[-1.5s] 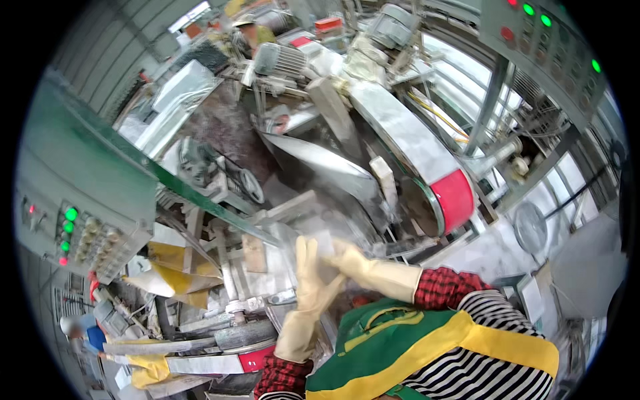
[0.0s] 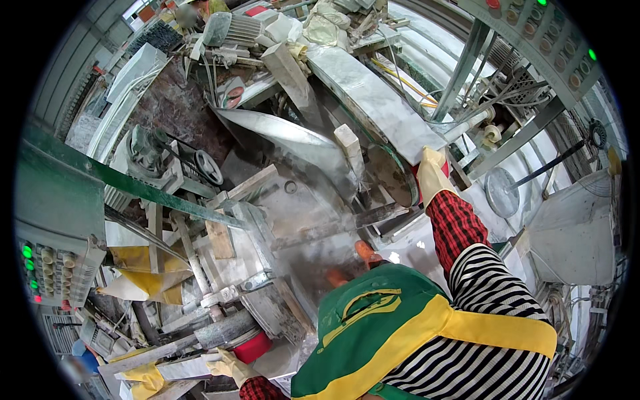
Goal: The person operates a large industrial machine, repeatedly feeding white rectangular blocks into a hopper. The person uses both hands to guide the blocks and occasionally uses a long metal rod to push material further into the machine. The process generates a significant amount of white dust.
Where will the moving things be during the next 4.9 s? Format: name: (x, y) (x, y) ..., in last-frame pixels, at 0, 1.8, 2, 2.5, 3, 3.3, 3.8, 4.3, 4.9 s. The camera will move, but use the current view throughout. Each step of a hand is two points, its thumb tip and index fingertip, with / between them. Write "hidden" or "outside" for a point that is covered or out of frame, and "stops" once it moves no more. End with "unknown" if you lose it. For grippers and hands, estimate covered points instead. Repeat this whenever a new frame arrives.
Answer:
white rectangular tile: hidden (224, 349) (227, 351) (231, 351) (238, 349) (242, 348) (243, 343) (292, 260) (420, 189)
left hand: (221, 348)/(204, 361) (233, 339)/(216, 344) (238, 342)/(221, 347) (248, 343)/(221, 354) (256, 344)/(226, 353) (262, 343)/(230, 352) (260, 329)/(233, 337) (308, 269)/(277, 254) (214, 354)/(197, 349)
right hand: (421, 148)/(428, 146) (419, 185)/(426, 170) (416, 199)/(426, 179) (415, 200)/(422, 174) (414, 197)/(423, 171) (414, 196)/(422, 169) (414, 184)/(425, 164) (313, 262)/(304, 257) (420, 200)/(430, 178)

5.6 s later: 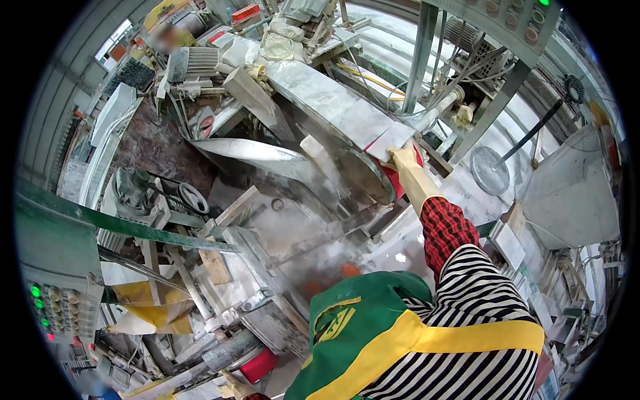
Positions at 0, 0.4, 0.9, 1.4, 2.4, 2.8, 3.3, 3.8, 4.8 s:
white rectangular tile: hidden hidden hidden (219, 328) (407, 165) (397, 155) (389, 186) (323, 230) (327, 240)
white rectangular tile: hidden hidden hidden hidden hidden hidden hidden (220, 367) (214, 340)
left hand: (237, 373)/(216, 372) (235, 370)/(216, 381) (246, 382)/(228, 372) (239, 322)/(209, 321) (236, 364)/(215, 372) (239, 363)/(214, 364) (223, 364)/(212, 369) (231, 361)/(214, 367) (221, 338)/(205, 341)
right hand: (387, 149)/(400, 140) (385, 153)/(412, 146) (383, 152)/(398, 142) (312, 239)/(307, 226) (402, 165)/(417, 155) (397, 161)/(410, 147) (391, 193)/(391, 179) (327, 222)/(326, 224) (332, 238)/(330, 233)

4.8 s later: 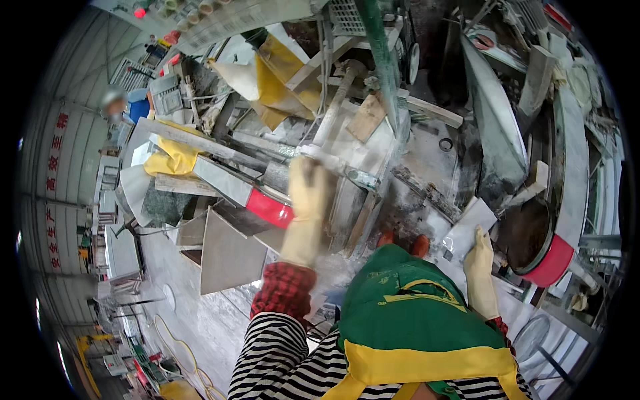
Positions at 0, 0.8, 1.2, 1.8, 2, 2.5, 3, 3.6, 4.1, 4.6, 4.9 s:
white rectangular tile: (469, 226) (456, 217) (442, 219) (488, 264) (485, 258) (487, 278) (443, 392) outside outside hidden hidden
white rectangular tile: (314, 170) (445, 232) (442, 219) (487, 264) (484, 258) (487, 278) (443, 392) outside outside hidden hidden
white rectangular tile: hidden (240, 192) (418, 186) (479, 262) (481, 257) (487, 278) (443, 392) outside outside hidden hidden
left hand: (322, 176)/(305, 161) (256, 193)/(236, 185) (409, 213)/(411, 165) (458, 283)/(495, 255) (463, 272)/(475, 252) (459, 294)/(482, 281) (461, 246)/(476, 230) (440, 204)/(449, 191) (432, 194)/(445, 183) (383, 164)/(384, 149) (272, 169)/(255, 158)
right hand: (474, 232)/(475, 226) (459, 225)/(459, 222) (454, 221)/(447, 220) (487, 267)/(484, 260) (486, 267)/(482, 258) (490, 270)/(497, 288) (445, 379)/(449, 397) (410, 393)/outside (416, 399)/outside (479, 292)/(484, 288) (472, 252)/(477, 245)

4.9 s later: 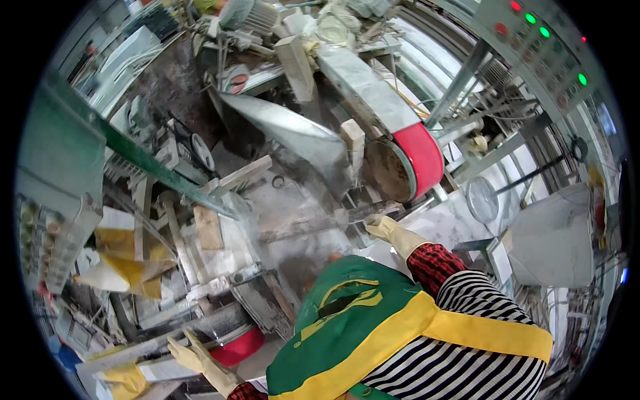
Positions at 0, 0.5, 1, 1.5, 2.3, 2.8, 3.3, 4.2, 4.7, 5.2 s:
white rectangular tile: hidden hidden (186, 371) (186, 371) (186, 371) (191, 365) (217, 361) (390, 146) (397, 121) (390, 117)
left hand: (187, 335)/(170, 339) (201, 351)/(192, 359) (204, 350)/(191, 360) (207, 349)/(192, 358) (212, 347)/(197, 357) (197, 349)/(187, 368) (236, 347)/(211, 359) (209, 345)/(189, 348) (214, 352)/(196, 358) (218, 348)/(198, 357)
right hand: (365, 229)/(362, 220) (382, 244)/(378, 238) (375, 233)/(371, 226) (376, 239)/(373, 231) (375, 242)/(372, 234) (374, 243)/(370, 235) (363, 248)/(358, 241) (387, 152)/(398, 134) (394, 125)/(407, 119) (405, 122)/(404, 115)

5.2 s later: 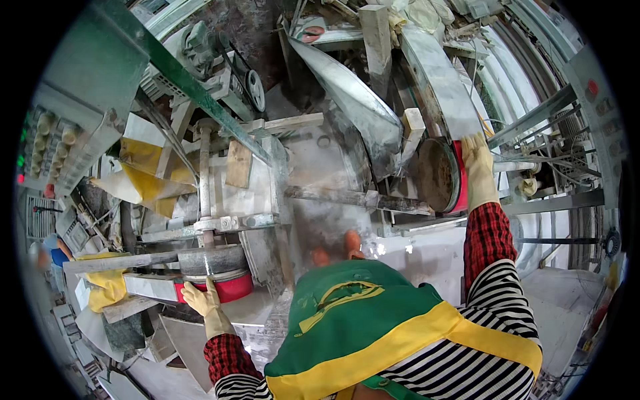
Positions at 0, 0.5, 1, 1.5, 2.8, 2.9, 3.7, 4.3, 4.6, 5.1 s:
white rectangular tile: hidden (164, 288) (170, 292) (238, 246) hidden hidden hidden hidden hidden hidden
left hand: (207, 280)/(184, 281) (177, 273)/(159, 283) (182, 277)/(167, 282) (255, 262)/(226, 239) (273, 176)/(281, 160) (266, 175)/(276, 159) (272, 206)/(267, 194) (345, 251)/(344, 268) (350, 259)/(348, 281) (324, 253)/(330, 262)
right hand: (476, 137)/(477, 130) (423, 217)/(424, 209) (400, 228)/(401, 218) (319, 225)/(315, 210) (320, 220)/(322, 230) (308, 231)/(313, 238) (276, 291)/(292, 292) (284, 194)/(300, 170) (289, 195)/(294, 170) (314, 204)/(314, 204)

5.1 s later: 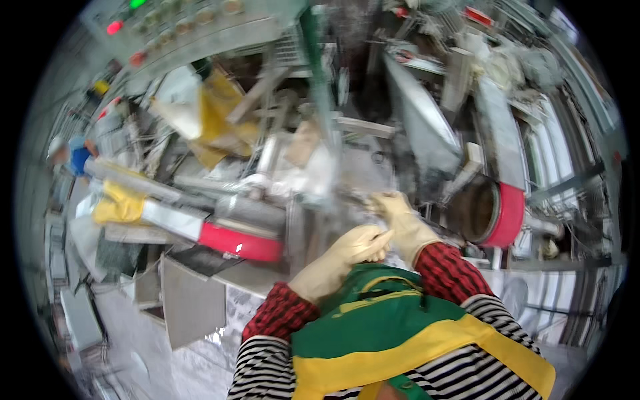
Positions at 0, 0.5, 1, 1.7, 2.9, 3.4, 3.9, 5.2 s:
white rectangular tile: hidden (192, 223) (210, 233) (458, 186) hidden hidden hidden hidden
left hand: (385, 230)/(383, 242) (210, 212)/(186, 223) (224, 234)/(203, 233) (403, 224)/(412, 189) (258, 205)/(248, 193) (236, 223)/(216, 216) (239, 226)/(219, 220) (252, 229)/(229, 220)
right hand: (373, 195)/(371, 197) (434, 235)/(436, 238) (394, 235)/(392, 237) (453, 196)/(468, 185) (477, 206)/(480, 199) (432, 271)/(432, 267) (399, 247)/(399, 239) (413, 263)/(414, 255)

